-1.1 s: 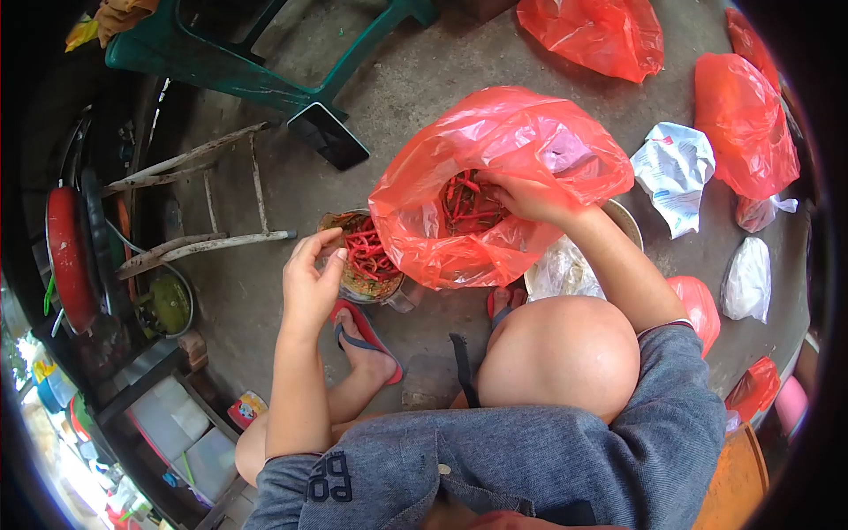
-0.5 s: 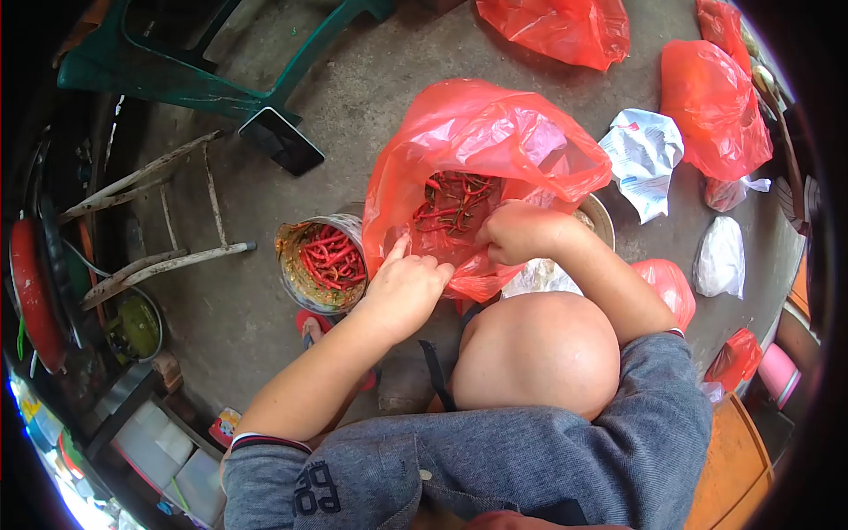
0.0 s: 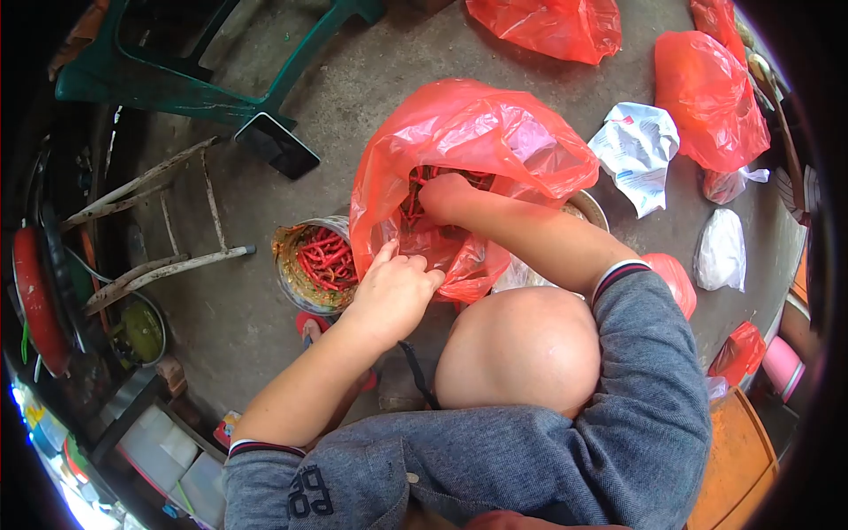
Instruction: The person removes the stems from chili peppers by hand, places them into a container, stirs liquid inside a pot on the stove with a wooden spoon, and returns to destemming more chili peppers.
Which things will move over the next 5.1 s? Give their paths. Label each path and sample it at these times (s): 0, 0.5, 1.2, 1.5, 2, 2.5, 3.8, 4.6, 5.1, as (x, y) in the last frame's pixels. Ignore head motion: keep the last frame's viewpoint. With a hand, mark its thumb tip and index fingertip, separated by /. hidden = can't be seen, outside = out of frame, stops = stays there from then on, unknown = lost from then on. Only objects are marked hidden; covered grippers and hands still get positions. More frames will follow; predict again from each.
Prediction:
red plastic bag of chili peppers: (466, 185) (459, 183) (459, 183) (459, 183) (471, 171) (482, 150) (472, 163) (483, 158) (483, 158)
small red chili pepper: hidden (422, 208) (403, 226) hidden hidden hidden hidden hidden hidden
small red chili pepper: hidden hidden hidden hidden hidden hidden hidden (464, 180) (436, 184)
left hand: (418, 288)/(433, 275) (422, 216)/(418, 207) (391, 231)/(402, 222) (304, 261)/(304, 242) (387, 183)/(385, 129) (395, 195)/(390, 119) (386, 208)/(383, 128) (438, 218)/(448, 175) (433, 188)/(432, 177)
right hand: (433, 216)/(439, 208) (442, 213)/(438, 207) (452, 213)/(451, 220) (454, 193)/(434, 178) (460, 160)/(440, 150) (500, 80)/(494, 60) (428, 119)/(417, 96) (472, 186)/(456, 175) (460, 193)/(456, 187)

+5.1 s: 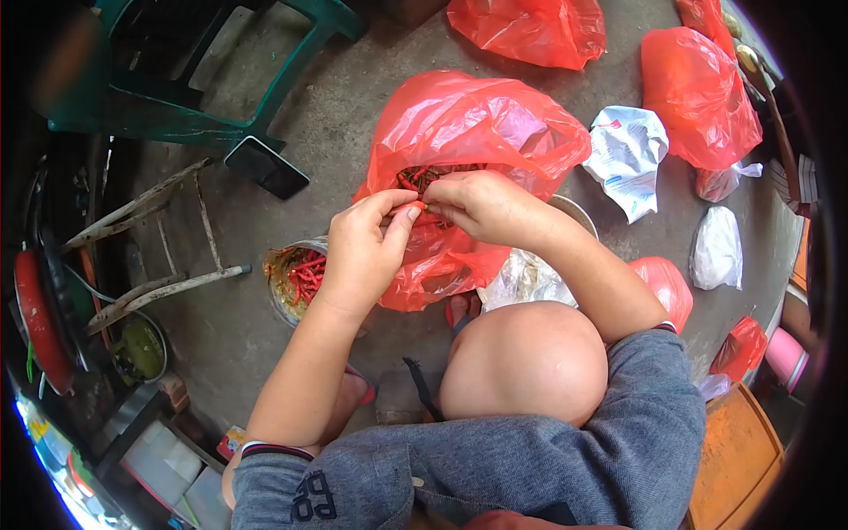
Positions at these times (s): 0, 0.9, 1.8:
left hand: (412, 210)/(412, 199) (412, 289)/(409, 286) (379, 191)/(382, 183)
right hand: (440, 214)/(437, 207) (458, 210)/(459, 214) (427, 165)/(422, 154)

